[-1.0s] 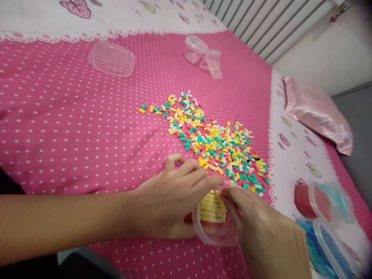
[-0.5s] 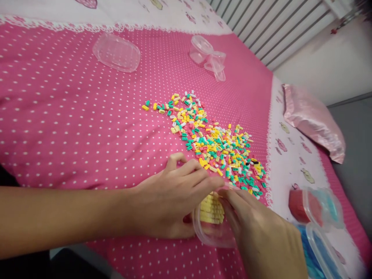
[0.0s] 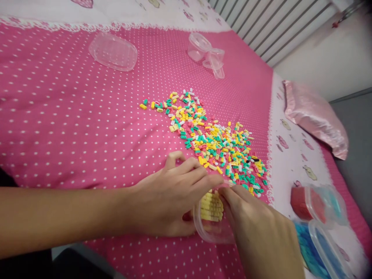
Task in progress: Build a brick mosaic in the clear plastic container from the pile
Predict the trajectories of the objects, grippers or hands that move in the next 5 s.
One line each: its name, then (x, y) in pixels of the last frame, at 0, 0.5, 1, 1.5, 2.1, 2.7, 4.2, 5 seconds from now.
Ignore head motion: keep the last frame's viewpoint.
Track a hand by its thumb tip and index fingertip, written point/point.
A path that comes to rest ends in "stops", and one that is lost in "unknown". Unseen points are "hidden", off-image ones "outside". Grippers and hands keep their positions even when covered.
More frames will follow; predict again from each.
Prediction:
left hand: (208, 224)/(221, 188) (209, 223)/(219, 190) (207, 222)/(219, 189) (214, 224)/(223, 187) (216, 222)/(222, 188) (216, 223)/(222, 187) (209, 221)/(224, 186) (196, 218)/(210, 183)
right hand: (235, 205)/(222, 200) (235, 203)/(219, 197) (232, 204)/(216, 195) (235, 200)/(220, 195) (238, 206)/(221, 191) (237, 204)/(221, 188) (235, 205)/(217, 193) (233, 171)/(231, 169)

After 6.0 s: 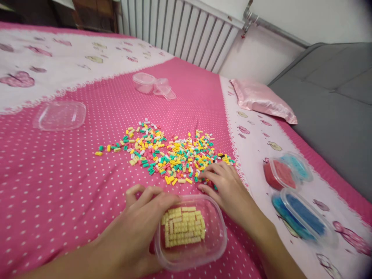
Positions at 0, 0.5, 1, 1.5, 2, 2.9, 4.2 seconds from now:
clear plastic container with yellow brick mosaic: (190, 232) (189, 230) (191, 233) (186, 221) (190, 223) (190, 228) (189, 231)
left hand: (178, 252)/(180, 207) (177, 255)/(179, 205) (179, 259)/(180, 208) (175, 237)/(177, 199) (186, 238)/(182, 203) (174, 241)/(179, 207) (192, 247)/(183, 204)
right hand: (200, 183)/(199, 180) (203, 191)/(202, 191) (207, 187)/(200, 189) (207, 197)/(197, 198) (204, 201)/(196, 200) (207, 190)/(205, 194) (202, 201)/(202, 203)

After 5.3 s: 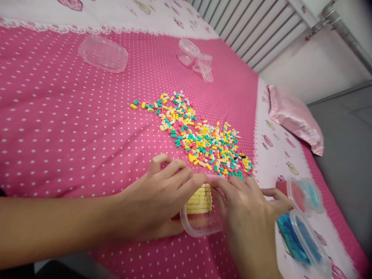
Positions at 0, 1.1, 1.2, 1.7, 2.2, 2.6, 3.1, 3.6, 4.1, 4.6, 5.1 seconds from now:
left hand: (206, 221)/(204, 184) (200, 216)/(207, 183) (202, 216)/(206, 184) (207, 221)/(203, 185) stops
right hand: (222, 181)/(216, 193) (217, 183)/(212, 185) (219, 184)/(213, 185) (223, 190)/(211, 191) (231, 193)/(214, 197) (235, 195)/(218, 200) (232, 196)/(220, 203) (231, 196)/(217, 204) (233, 198)/(224, 209) (230, 202)/(221, 219) (230, 204)/(226, 218)

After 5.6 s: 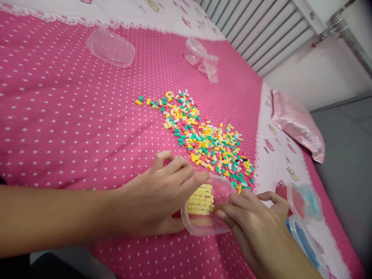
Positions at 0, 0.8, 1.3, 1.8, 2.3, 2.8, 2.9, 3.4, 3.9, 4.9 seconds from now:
clear plastic container with yellow brick mosaic: (208, 205) (208, 205) (207, 205) (208, 205) (208, 205) (207, 205) (207, 205) (201, 201) stops
left hand: (200, 219)/(205, 184) (205, 220)/(205, 183) (204, 219)/(207, 184) (206, 218)/(207, 184) (200, 216)/(207, 183) (204, 219)/(207, 184) (204, 220)/(206, 182) (186, 213)/(200, 178) (185, 213)/(201, 179) (188, 218)/(201, 180)
right hand: (227, 202)/(220, 221) (243, 208)/(219, 191) (239, 207)/(215, 188) (233, 203)/(213, 189) (235, 207)/(214, 194) (235, 211)/(216, 202) (233, 210)/(219, 210) (226, 198)/(213, 199) (231, 199)/(215, 198) (203, 203)/(196, 207)

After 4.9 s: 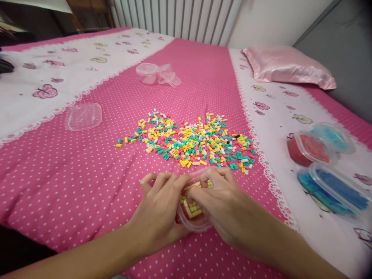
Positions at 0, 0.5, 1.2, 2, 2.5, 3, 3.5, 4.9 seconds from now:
clear plastic container with yellow brick mosaic: (201, 201) (201, 200) (204, 198) (198, 201) (189, 199) (189, 201) (196, 200) (190, 201)
left hand: (200, 220)/(194, 183) (200, 219)/(194, 182) (196, 217)/(191, 181) (160, 209)/(186, 184) (141, 150)/(140, 138) (142, 155)/(145, 154) (210, 190)/(203, 195) (153, 144)/(151, 136)
right hand: (202, 203)/(195, 209) (201, 206)/(195, 215) (237, 143)/(228, 145) (208, 222)/(234, 197) (205, 224)/(217, 207) (209, 225)/(219, 210) (211, 222)/(219, 209) (211, 227)/(219, 211)

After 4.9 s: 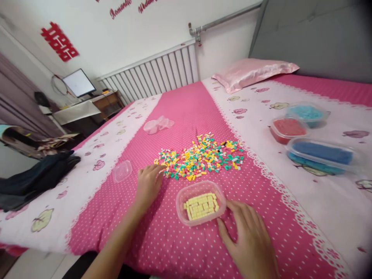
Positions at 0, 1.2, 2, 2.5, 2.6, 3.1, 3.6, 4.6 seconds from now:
clear plastic container with yellow brick mosaic: (201, 203) (205, 204) (203, 203) (205, 206) (205, 207) (205, 208) (204, 208) (202, 211)
left hand: (167, 173)/(165, 168) (183, 176)/(179, 168) (182, 191)/(185, 192) (195, 209)/(185, 216) (194, 210)/(188, 216) (190, 206)/(184, 215) (190, 199)/(184, 214) (181, 198)/(181, 207)
right hand: (221, 217)/(224, 205) (222, 220)/(226, 207) (223, 219)/(225, 206) (224, 220)/(227, 209) (224, 220)/(227, 209) (224, 224)/(224, 200) (229, 236)/(223, 222) (226, 233)/(223, 203)

